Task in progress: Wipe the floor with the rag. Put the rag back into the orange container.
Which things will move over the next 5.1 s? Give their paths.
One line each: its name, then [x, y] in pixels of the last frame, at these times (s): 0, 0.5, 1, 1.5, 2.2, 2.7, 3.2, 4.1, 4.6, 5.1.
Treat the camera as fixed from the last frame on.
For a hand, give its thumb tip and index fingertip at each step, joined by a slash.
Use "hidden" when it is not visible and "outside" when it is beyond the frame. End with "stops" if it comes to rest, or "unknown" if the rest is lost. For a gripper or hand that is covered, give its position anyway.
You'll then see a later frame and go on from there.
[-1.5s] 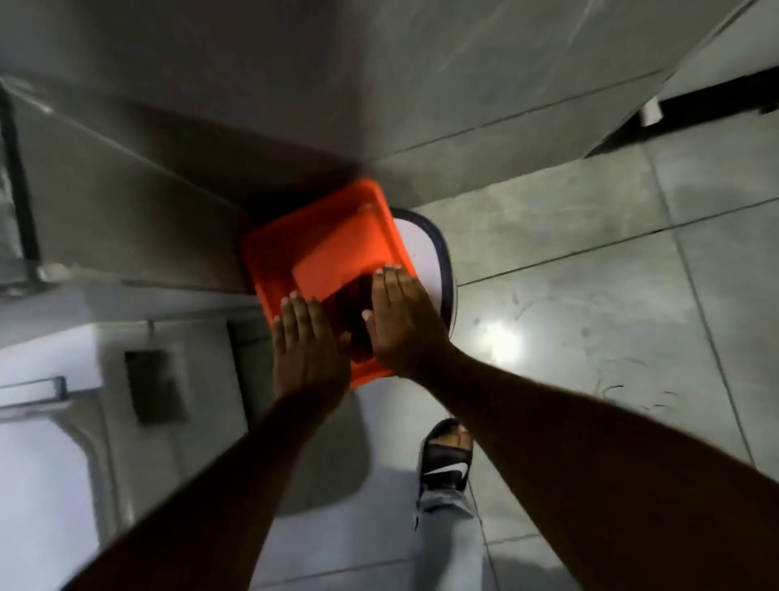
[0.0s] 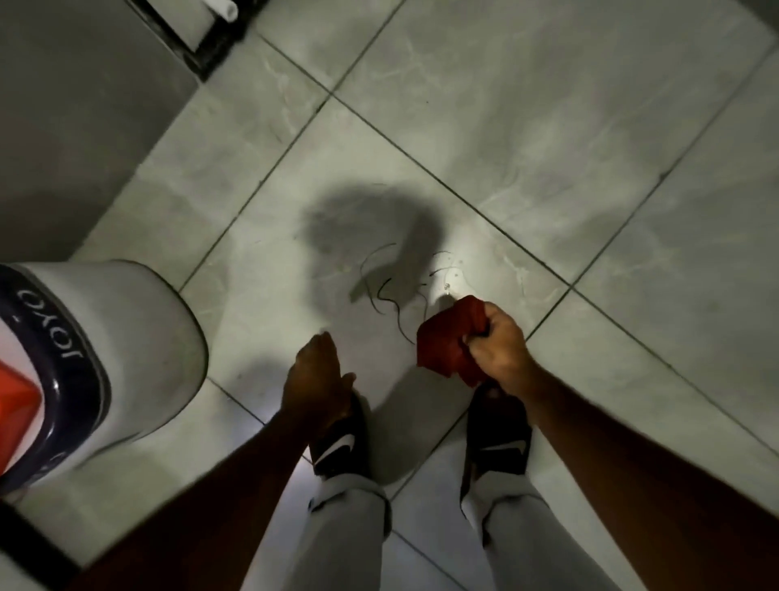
dark red rag: [453, 339] [466, 319] [432, 319] [378, 280] [374, 321] [288, 191] [456, 244] [396, 303] [422, 318] [228, 331]
left hand: [354, 372]/[319, 331] [339, 363]/[305, 315] [340, 363]/[302, 313] [334, 363]/[279, 298] [334, 360]/[279, 296] [334, 360]/[281, 297] [336, 362]/[281, 297] [336, 364]/[281, 297] [336, 363]/[281, 299] [220, 343]/[237, 317]
right hand: [468, 342]/[467, 315] [437, 349]/[453, 310] [430, 360]/[409, 322] [370, 316]/[355, 282] [388, 360]/[353, 332] [284, 227]/[266, 192] [426, 279]/[436, 231] [380, 338]/[373, 298] [407, 333]/[406, 309] [240, 363]/[241, 313]

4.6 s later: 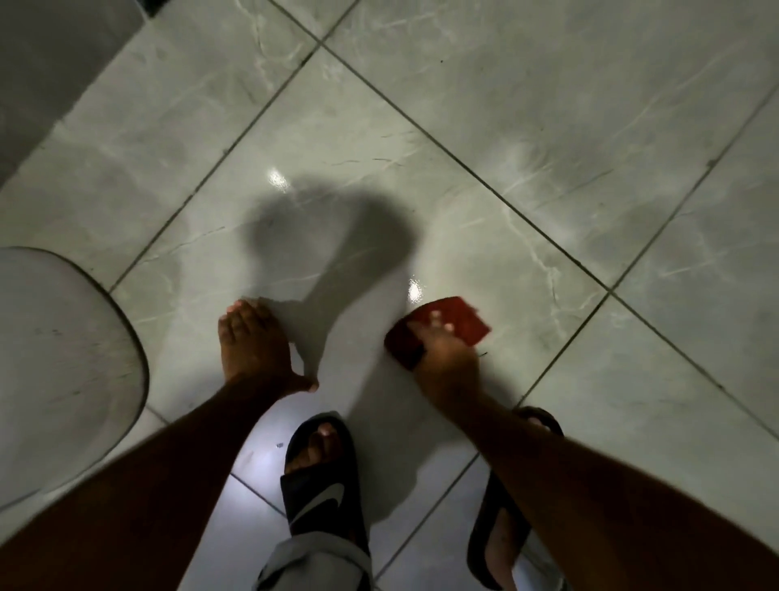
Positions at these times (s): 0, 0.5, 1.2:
dark red rag: [435, 329] [153, 351] outside
left hand: [323, 387]/[250, 303] [132, 375]/[171, 327] outside
right hand: [415, 348]/[413, 317] [172, 408]/[178, 320] outside

